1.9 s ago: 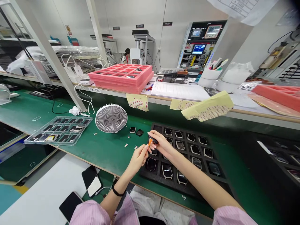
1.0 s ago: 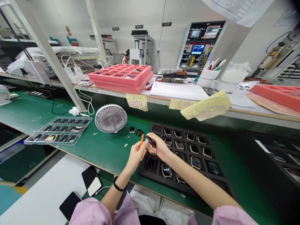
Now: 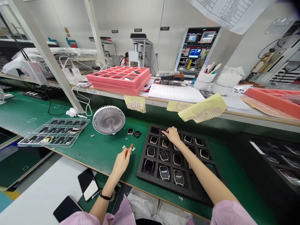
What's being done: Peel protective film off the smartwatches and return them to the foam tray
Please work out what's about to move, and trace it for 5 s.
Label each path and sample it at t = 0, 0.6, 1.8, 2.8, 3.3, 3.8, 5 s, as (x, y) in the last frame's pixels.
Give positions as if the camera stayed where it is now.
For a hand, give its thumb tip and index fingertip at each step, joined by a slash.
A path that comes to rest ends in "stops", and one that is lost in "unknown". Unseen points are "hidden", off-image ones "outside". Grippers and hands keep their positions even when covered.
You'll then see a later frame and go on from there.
orange pry tool: (130, 149) (153, 143) (134, 140) (138, 146) (160, 146) (158, 146) (151, 142)
silver smartwatch: (165, 133) (157, 139) (165, 129) (166, 133) stops
silver smartwatch: (176, 136) (176, 136) hidden (173, 134) (165, 143) (164, 143) (161, 147)
left hand: (132, 150)/(131, 156) (152, 145)/(154, 153) (139, 143)/(136, 151) (139, 147)/(139, 153) (158, 148)/(159, 157) (158, 149)/(159, 157) (156, 144)/(154, 153)
right hand: (163, 130)/(167, 133) (153, 133)/(154, 136) (163, 126)/(163, 126) (172, 129)/(174, 131) (160, 136)/(162, 139) (159, 135)/(162, 140) (155, 139)/(156, 143)

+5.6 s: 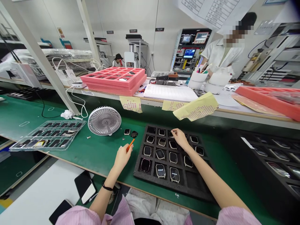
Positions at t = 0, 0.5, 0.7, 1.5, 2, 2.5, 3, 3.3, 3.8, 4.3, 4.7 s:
orange pry tool: (130, 145) (129, 146) (129, 146) (150, 146) (158, 148) (156, 145) (132, 145) (129, 147) (133, 145) (166, 147) (165, 148)
silver smartwatch: (183, 136) (183, 136) (182, 135) (167, 139) (162, 144) (164, 145) (179, 137) (183, 135) stops
silver smartwatch: (194, 139) (194, 139) (194, 139) (194, 139) (194, 139) (194, 139) (194, 138) (194, 138) (194, 138) (170, 144) (170, 145)
left hand: (133, 146)/(131, 153) (129, 146)/(128, 152) (130, 147)/(129, 152) (149, 148)/(151, 154) (156, 149)/(157, 158) (157, 148)/(157, 157) (137, 146)/(133, 153) (131, 148)/(129, 155) (135, 146)/(135, 151) (165, 149)/(166, 158) (164, 149)/(164, 159)
right hand: (174, 131)/(174, 132) (182, 136)/(182, 134) (180, 135)/(181, 133) (165, 133)/(166, 135) (158, 137)/(160, 140) (159, 138)/(161, 141) unknown

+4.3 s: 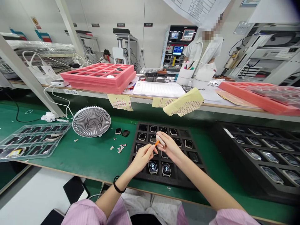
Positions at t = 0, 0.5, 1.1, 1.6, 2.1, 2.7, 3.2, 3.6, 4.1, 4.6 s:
orange pry tool: (156, 144) (155, 145) (156, 147) (155, 147) (131, 143) (120, 146) (124, 140) (134, 145) (140, 148) (164, 149)
silver smartwatch: (160, 141) (159, 142) (159, 144) (159, 146) (177, 130) (183, 131) stops
silver smartwatch: (188, 144) (188, 144) (188, 144) (188, 144) (188, 144) (188, 144) (187, 142) (187, 143) (187, 141) (171, 146)
left hand: (155, 146)/(156, 154) (154, 146)/(155, 155) (155, 148)/(156, 158) (155, 149)/(155, 158) (136, 143)/(133, 151) (121, 147)/(120, 153) (123, 143)/(124, 146) (132, 147)/(134, 149) (139, 150)/(140, 152) (160, 152)/(161, 162)
right hand: (159, 132)/(158, 135) (156, 133)/(157, 139) (155, 135)/(157, 139) (155, 137)/(157, 142) (175, 127)/(175, 128) (183, 130)/(181, 130) (185, 142)/(186, 145) (185, 141)/(188, 143) (184, 139)/(185, 138) (166, 139)/(165, 141)

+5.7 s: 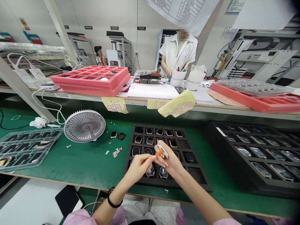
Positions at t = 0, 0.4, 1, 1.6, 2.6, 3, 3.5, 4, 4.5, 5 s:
orange pry tool: (158, 153) (158, 154) (144, 151) (116, 152) (155, 152) (156, 153) (149, 149) (125, 148) (123, 149) (147, 147)
silver smartwatch: (163, 151) (163, 152) (163, 148) (183, 142) stops
silver smartwatch: (173, 143) (173, 143) (173, 143) (173, 143) (161, 148) (160, 149) (158, 152) (170, 137) (170, 139) (171, 143)
silver smartwatch: (160, 141) (160, 141) (160, 141) (160, 141) (160, 141) (160, 141) (160, 141) (160, 141) (160, 142) (153, 142)
left hand: (156, 155)/(157, 167) (156, 156)/(156, 166) (149, 153)/(143, 161) (119, 152)/(118, 157) (153, 155)/(156, 162) (154, 156)/(157, 165) (149, 152)/(150, 162) (130, 150)/(124, 157) (126, 150)/(124, 154) (145, 150)/(147, 158)
right hand: (160, 142)/(160, 148) (160, 143)/(158, 145) (162, 141)/(161, 143) (181, 141)/(179, 141) (161, 143)/(159, 142) (158, 142)/(158, 144) (155, 144)/(155, 146) (168, 135)/(168, 134) (160, 140)/(162, 141) (152, 137)/(151, 136)

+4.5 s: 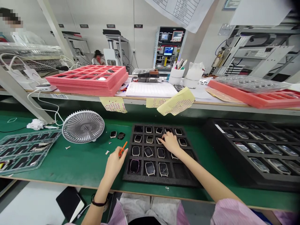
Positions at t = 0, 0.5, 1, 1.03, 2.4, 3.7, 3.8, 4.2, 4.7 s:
orange pry tool: (123, 149) (147, 146) (149, 145) (149, 146) (121, 149) (144, 147) (146, 147) stops
silver smartwatch: (160, 141) (153, 141) (152, 143) (152, 143) hidden (161, 139) stops
silver smartwatch: (150, 139) (150, 139) (150, 139) (150, 139) (150, 139) (149, 143) (149, 144) (149, 147) (150, 146)
left hand: (126, 149)/(124, 154) (145, 149)/(147, 157) (148, 148)/(149, 157) (148, 148)/(149, 157) (124, 150)/(123, 151) (143, 150)/(145, 157) (145, 150)/(146, 158) stops
right hand: (160, 139)/(162, 140) (152, 136)/(151, 136) (148, 135)/(151, 143) (148, 135)/(151, 142) (153, 138)/(154, 139) (146, 137)/(145, 139) (145, 138)/(146, 140) (144, 139)/(146, 142) (145, 139)/(148, 141)

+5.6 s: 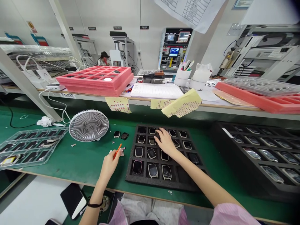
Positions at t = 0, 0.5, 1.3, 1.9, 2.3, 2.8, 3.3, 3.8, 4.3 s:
orange pry tool: (117, 151) (123, 150) (122, 151) (124, 153) (133, 150) (135, 149) (135, 152) (121, 152) (113, 154)
silver smartwatch: (141, 139) (141, 139) (141, 139) (138, 142) (133, 144) (134, 148) (132, 153) (133, 147) hidden
left hand: (121, 150)/(120, 159) (127, 149)/(127, 156) (126, 150)/(126, 157) (125, 154)/(128, 161) (131, 152)/(135, 159) (133, 151)/(136, 159) (133, 155)/(138, 163) (124, 153)/(124, 162) (116, 155)/(116, 160)
right hand: (155, 137)/(155, 131) (158, 145)/(158, 134) (145, 140)/(141, 136) (139, 142)/(139, 136) (135, 138)/(134, 138) (132, 140)/(134, 142) (132, 144)/(136, 144) (135, 141)/(137, 140) unknown

